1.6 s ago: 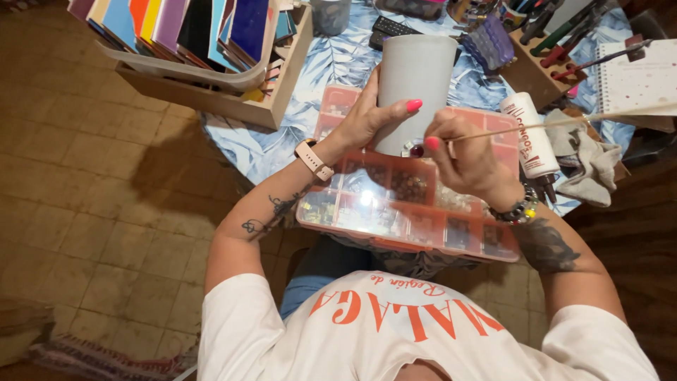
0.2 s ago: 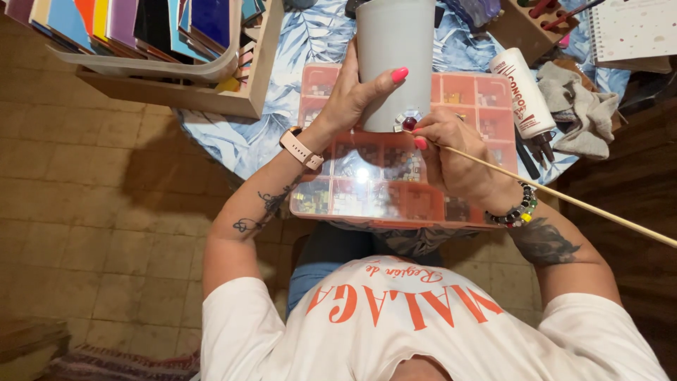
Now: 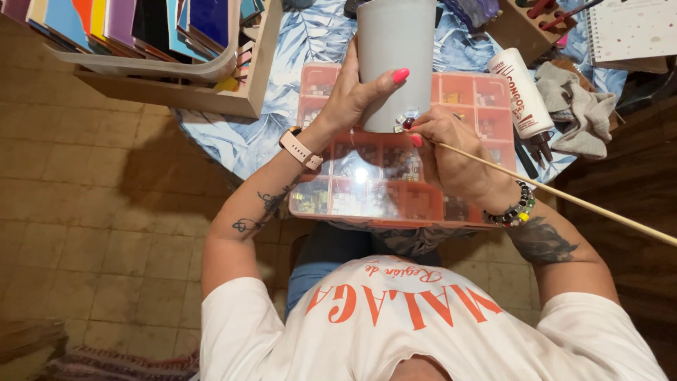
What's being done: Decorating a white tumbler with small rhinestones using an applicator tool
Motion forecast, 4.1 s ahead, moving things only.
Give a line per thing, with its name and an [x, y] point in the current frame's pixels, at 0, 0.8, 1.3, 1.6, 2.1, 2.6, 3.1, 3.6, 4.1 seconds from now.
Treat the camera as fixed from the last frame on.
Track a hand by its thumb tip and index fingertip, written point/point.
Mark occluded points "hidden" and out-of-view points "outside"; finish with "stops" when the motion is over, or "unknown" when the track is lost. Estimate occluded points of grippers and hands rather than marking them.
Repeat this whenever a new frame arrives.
white tumbler with red gem: [396, 64] [399, 63] [404, 64] [407, 67] [407, 69] [407, 68] [403, 60] [390, 78] [380, 84]
long wooden applicator stick: [534, 184] [535, 191] [572, 62] [570, 66] [549, 71] [530, 74] [621, 198] [541, 239] [530, 246]
left hand: [399, 76]/[379, 33] [402, 78]/[382, 31] [404, 77]/[389, 32] [406, 82]/[389, 35] [405, 85]/[393, 37] [408, 83]/[391, 39] [422, 69]/[386, 41] [401, 85]/[368, 64] [390, 89]/[361, 72]
right hand: [417, 140]/[417, 133] [421, 136]/[420, 134] [527, 73]/[512, 70] [483, 104]/[504, 109] [466, 124]/[490, 124] [460, 125]/[469, 126] [531, 161]/[479, 154] [445, 157]/[451, 154] [430, 155]/[435, 153]

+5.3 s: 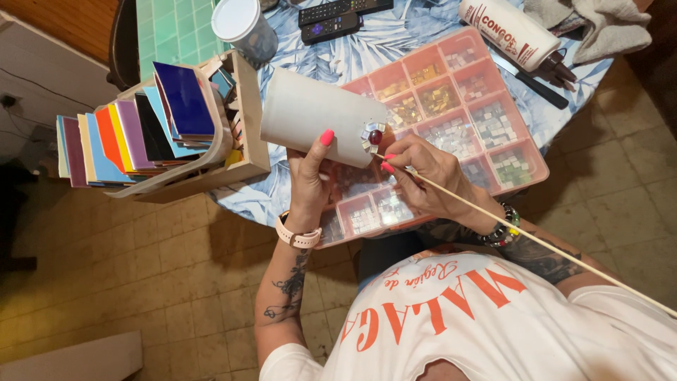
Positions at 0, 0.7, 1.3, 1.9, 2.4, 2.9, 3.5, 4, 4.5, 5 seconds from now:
long wooden applicator stick: [518, 231] [519, 221] [519, 233] [521, 225] [522, 229] [523, 230] [450, 261] [413, 255] [380, 236] [375, 224]
right hand: [389, 165]/[393, 165] [391, 168]/[396, 166] [389, 163]/[392, 161] [392, 162]/[400, 161] [391, 163]/[397, 163] [391, 164]/[396, 162] [426, 193]/[412, 175] [429, 159]/[432, 153] [424, 150]/[420, 158] [421, 151]/[392, 155]

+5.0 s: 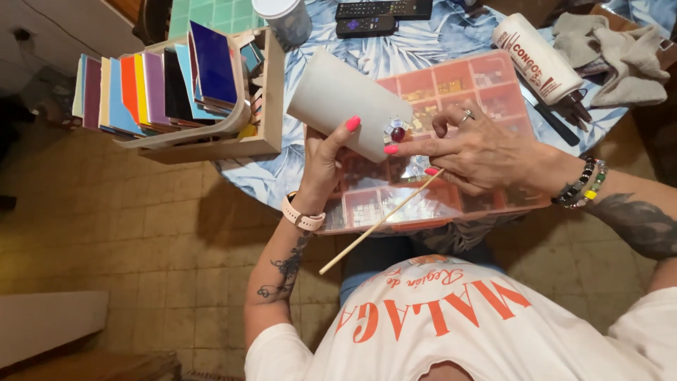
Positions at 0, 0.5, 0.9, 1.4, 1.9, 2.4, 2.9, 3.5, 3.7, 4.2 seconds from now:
white tumbler with red gem: [348, 105] [347, 103] [348, 102] [351, 90] [358, 97] [362, 100] stops
long wooden applicator stick: [383, 220] [378, 221] [373, 221] [538, 53] [481, 128] [437, 181] [434, 180] [487, 174] [543, 132] [558, 153]
left hand: [355, 121]/[339, 95] [353, 120]/[339, 95] [353, 117]/[339, 94] [353, 104]/[353, 85] [357, 109]/[350, 80] [362, 115]/[352, 78] [362, 114]/[353, 77] [362, 112]/[355, 78] [362, 111]/[355, 78] [362, 117]/[358, 82]
right hand: [442, 158]/[412, 157] [439, 153]/[414, 156] [441, 157]/[420, 156] [489, 80]/[457, 102] [411, 149]/[426, 108] [375, 163]/[411, 125] [374, 161]/[409, 124] [427, 148]/[439, 96] [495, 56]/[474, 55] [439, 121]/[425, 114]

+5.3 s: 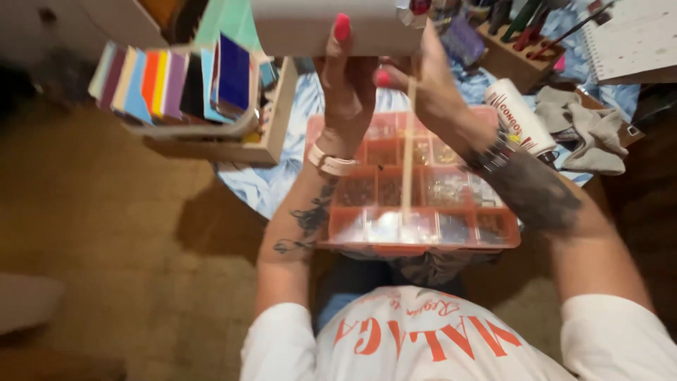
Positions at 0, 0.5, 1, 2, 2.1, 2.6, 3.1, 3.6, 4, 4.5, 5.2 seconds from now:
white tumbler with red gem: [336, 19] [413, 36] [395, 131] [380, 107] [379, 108] [378, 110] stops
long wooden applicator stick: [409, 143] [606, 52] [544, 81] [470, 129] [470, 119] [462, 120] [460, 126] [461, 128] [455, 129] [453, 134] [447, 137]
left hand: [341, 30]/outside [313, 138]/[366, 80] [347, 101]/[393, 62] [352, 72]/[373, 77] stops
right hand: [379, 86]/[396, 12] [454, 45]/outside [425, 135]/[404, 93] [409, 89]/[413, 73] [409, 83]/[412, 68] [398, 83]/[388, 66] [395, 84]/[387, 72] stops

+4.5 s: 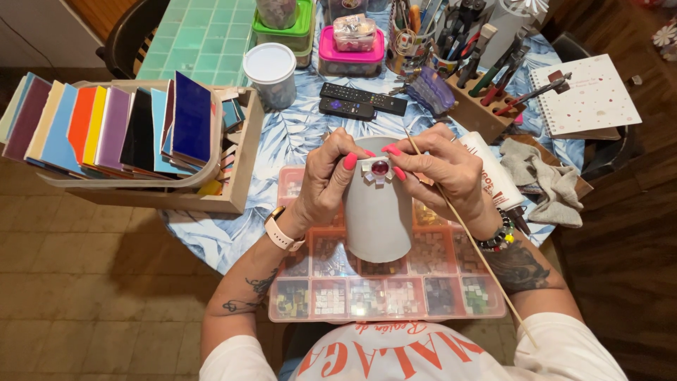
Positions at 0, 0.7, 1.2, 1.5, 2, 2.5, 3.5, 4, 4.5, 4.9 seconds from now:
white tumbler with red gem: [378, 201] [378, 201] [380, 200] [381, 200] [381, 201] [383, 201] [392, 205] [390, 204] stops
long wooden applicator stick: [468, 233] [462, 236] [481, 225] [485, 231] [486, 238] [509, 238] [557, 220] [560, 222] [555, 197] [556, 196]
left hand: [349, 158]/[367, 160] [350, 157]/[368, 159] [352, 158]/[370, 158] [351, 157]/[369, 158] [351, 157]/[368, 160] [355, 159]/[371, 161] [370, 164]/[386, 163] [365, 160]/[380, 162] [360, 150]/[373, 154] [360, 152]/[373, 155]
right hand: [397, 168]/[388, 157] [397, 167]/[387, 157] [399, 168]/[391, 157] [399, 166]/[391, 157] [399, 166]/[392, 160] [437, 157]/[411, 148] [434, 182]/[421, 181] [427, 177]/[420, 181] [424, 174]/[416, 179] [421, 172]/[417, 174]

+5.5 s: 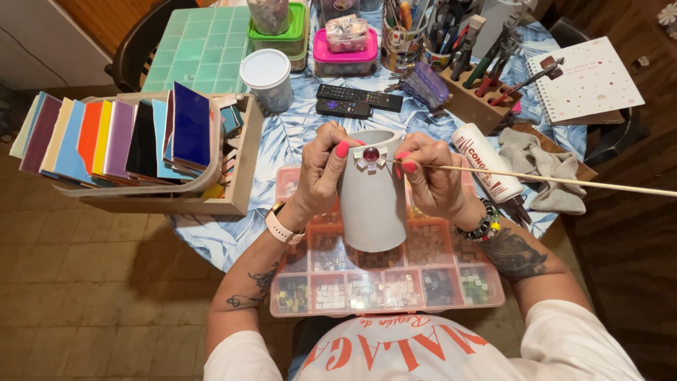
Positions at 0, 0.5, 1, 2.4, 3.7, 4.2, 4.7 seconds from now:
long wooden applicator stick: [534, 178] [532, 179] [531, 178] [529, 187] [530, 250] [528, 247] [524, 234]
right hand: [403, 161]/[400, 162] [400, 160]/[399, 160] [400, 160]/[398, 160] [404, 159]/[400, 158] [395, 190]/[394, 183] stops

